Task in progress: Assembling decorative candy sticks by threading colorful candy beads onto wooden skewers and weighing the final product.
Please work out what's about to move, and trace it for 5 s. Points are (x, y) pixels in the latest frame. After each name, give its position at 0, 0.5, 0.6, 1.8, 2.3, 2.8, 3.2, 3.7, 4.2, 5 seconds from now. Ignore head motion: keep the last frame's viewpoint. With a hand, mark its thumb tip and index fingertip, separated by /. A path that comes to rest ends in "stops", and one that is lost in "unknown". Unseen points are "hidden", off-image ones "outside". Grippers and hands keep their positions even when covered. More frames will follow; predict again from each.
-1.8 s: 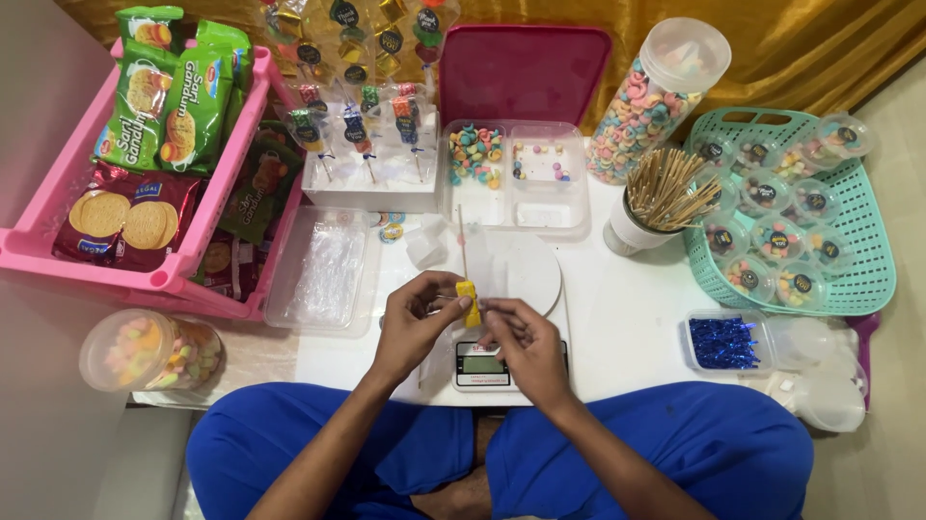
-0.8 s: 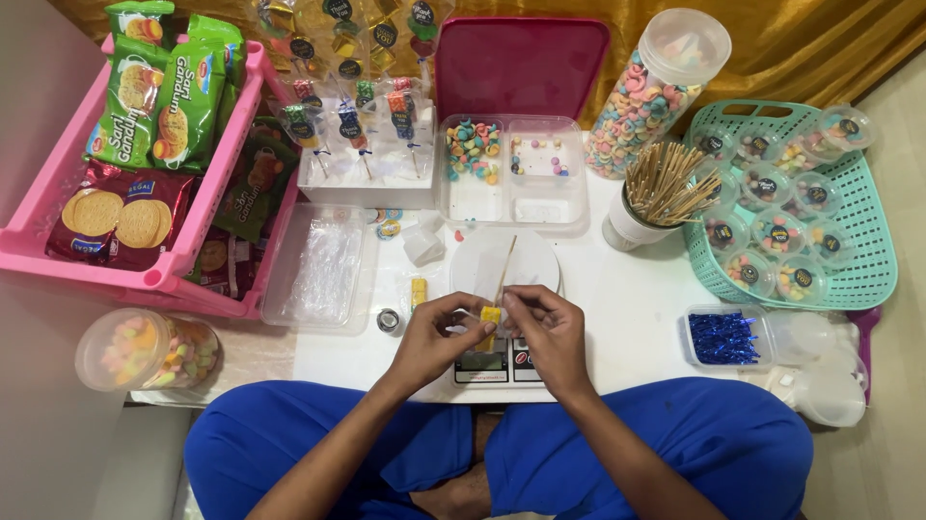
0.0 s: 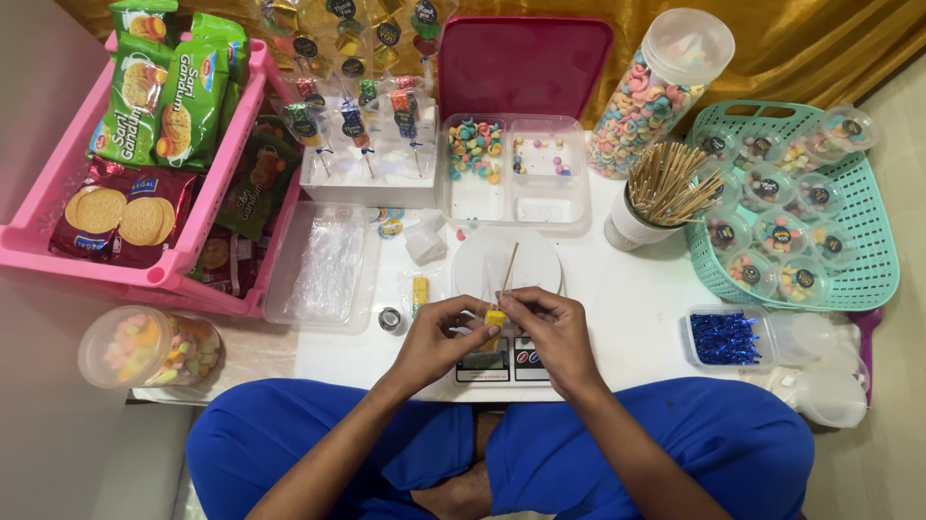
wooden skewer with yellow candy: (496, 313) (498, 319) (494, 321) (498, 320) (491, 324) (488, 323) (484, 321) (486, 326) (479, 326) (481, 344)
small clear plastic bag: (496, 309) (495, 312) (492, 313) (496, 317) (489, 320) (489, 320) (484, 320) (486, 324) (482, 323) (479, 347)
left hand: (494, 333)/(493, 314) (485, 311)/(484, 297) (484, 310)/(483, 299) (495, 318)/(495, 306) (492, 320)/(481, 295) (492, 319)/(488, 307) (484, 315)/(480, 303) (489, 318)/(485, 306) (483, 317)/(483, 308) (489, 332)/(496, 333)
right hand: (497, 303)/(495, 300) (499, 305)/(500, 303) (496, 307)/(496, 305) (502, 304)/(498, 304) (493, 309)/(492, 306) (493, 309)/(502, 305) (490, 312)/(498, 302) (486, 317)/(491, 308) (485, 326)/(481, 312) (509, 313)/(510, 290)

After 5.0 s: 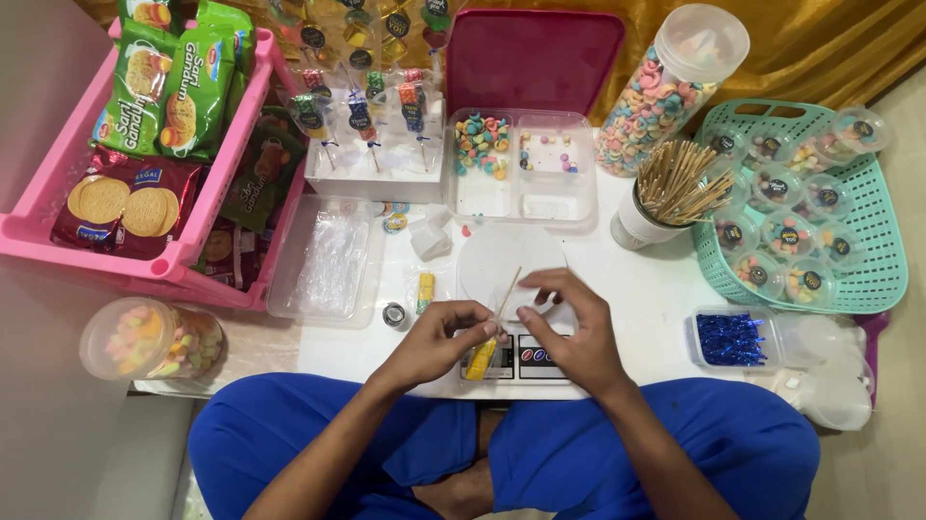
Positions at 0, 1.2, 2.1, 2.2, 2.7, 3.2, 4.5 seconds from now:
wooden skewer with yellow candy: (486, 342) (487, 345) (467, 364) (464, 375) (460, 386) (476, 369) (467, 344)
small clear plastic bag: (485, 345) (488, 346) (467, 367) (464, 378) (457, 392) (482, 372) (492, 352)
left hand: (495, 331)/(502, 331) (498, 345)/(496, 356) (488, 342)/(490, 353) (487, 355)/(487, 369) (479, 380)/(483, 387) (477, 377)/(475, 385) (477, 355)/(476, 362)
right hand: (516, 312)/(518, 288) (503, 340)/(501, 326) (502, 347)/(509, 293) (497, 367)/(497, 338) (501, 385)/(490, 367) (494, 379)/(493, 375) (489, 384)/(484, 339)

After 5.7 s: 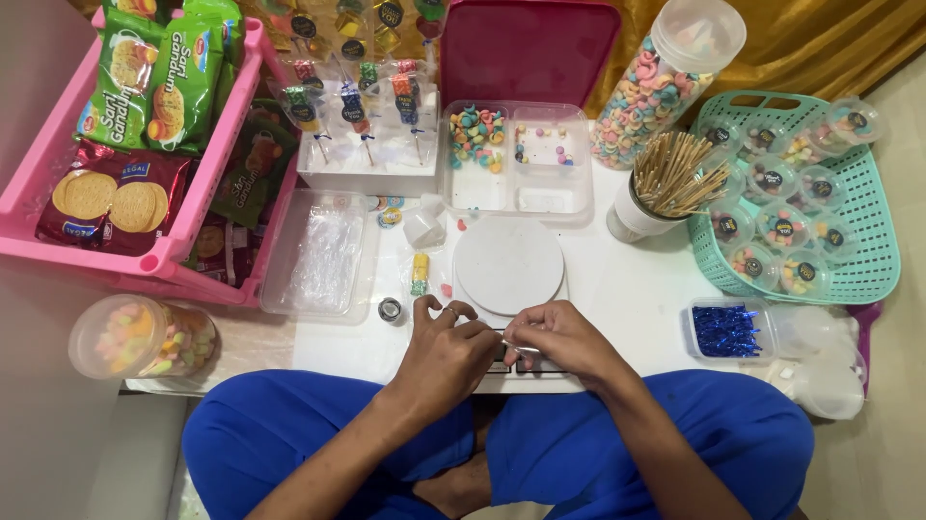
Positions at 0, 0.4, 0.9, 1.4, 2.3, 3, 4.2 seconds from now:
wooden skewer with yellow candy: (495, 341) (482, 323) (477, 309) (470, 314) (476, 320) stops
small clear plastic bag: (501, 345) (485, 321) (484, 309) (482, 315) (483, 321) stops
left hand: (489, 344)/(494, 346) (482, 329)/(491, 327) (478, 315)/(486, 312) (478, 320)/(487, 315) (476, 326)/(485, 328) (480, 330)/(486, 337) (476, 330)/(480, 339)
right hand: (508, 338)/(501, 343) (536, 298)/(540, 282) (501, 318)/(504, 314) (500, 325)/(496, 318) (491, 344)/(485, 318) (493, 344)/(487, 328) (495, 343)/(484, 321)

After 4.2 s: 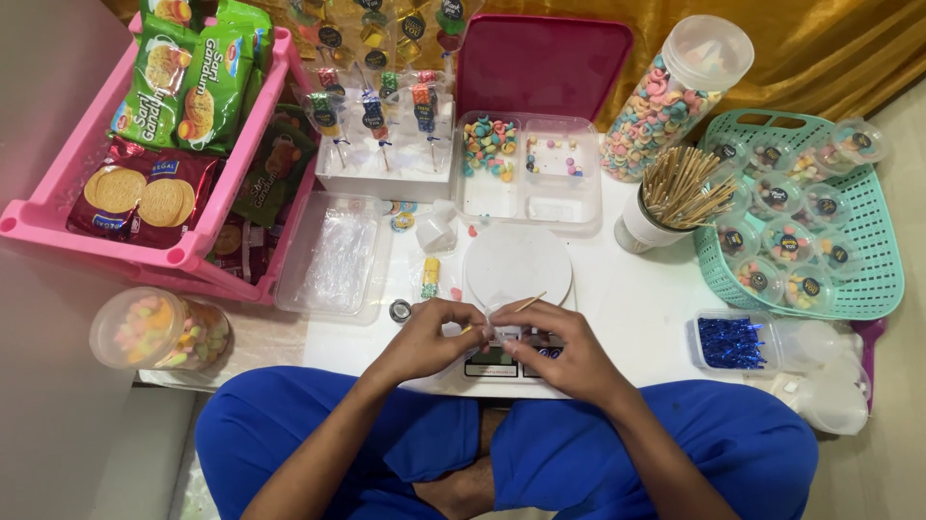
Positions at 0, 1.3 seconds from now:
small clear plastic bag: (489, 331) (471, 323)
left hand: (484, 334)/(488, 342) (480, 314)/(485, 316)
right hand: (503, 346)/(493, 324) (594, 280)/(588, 276)

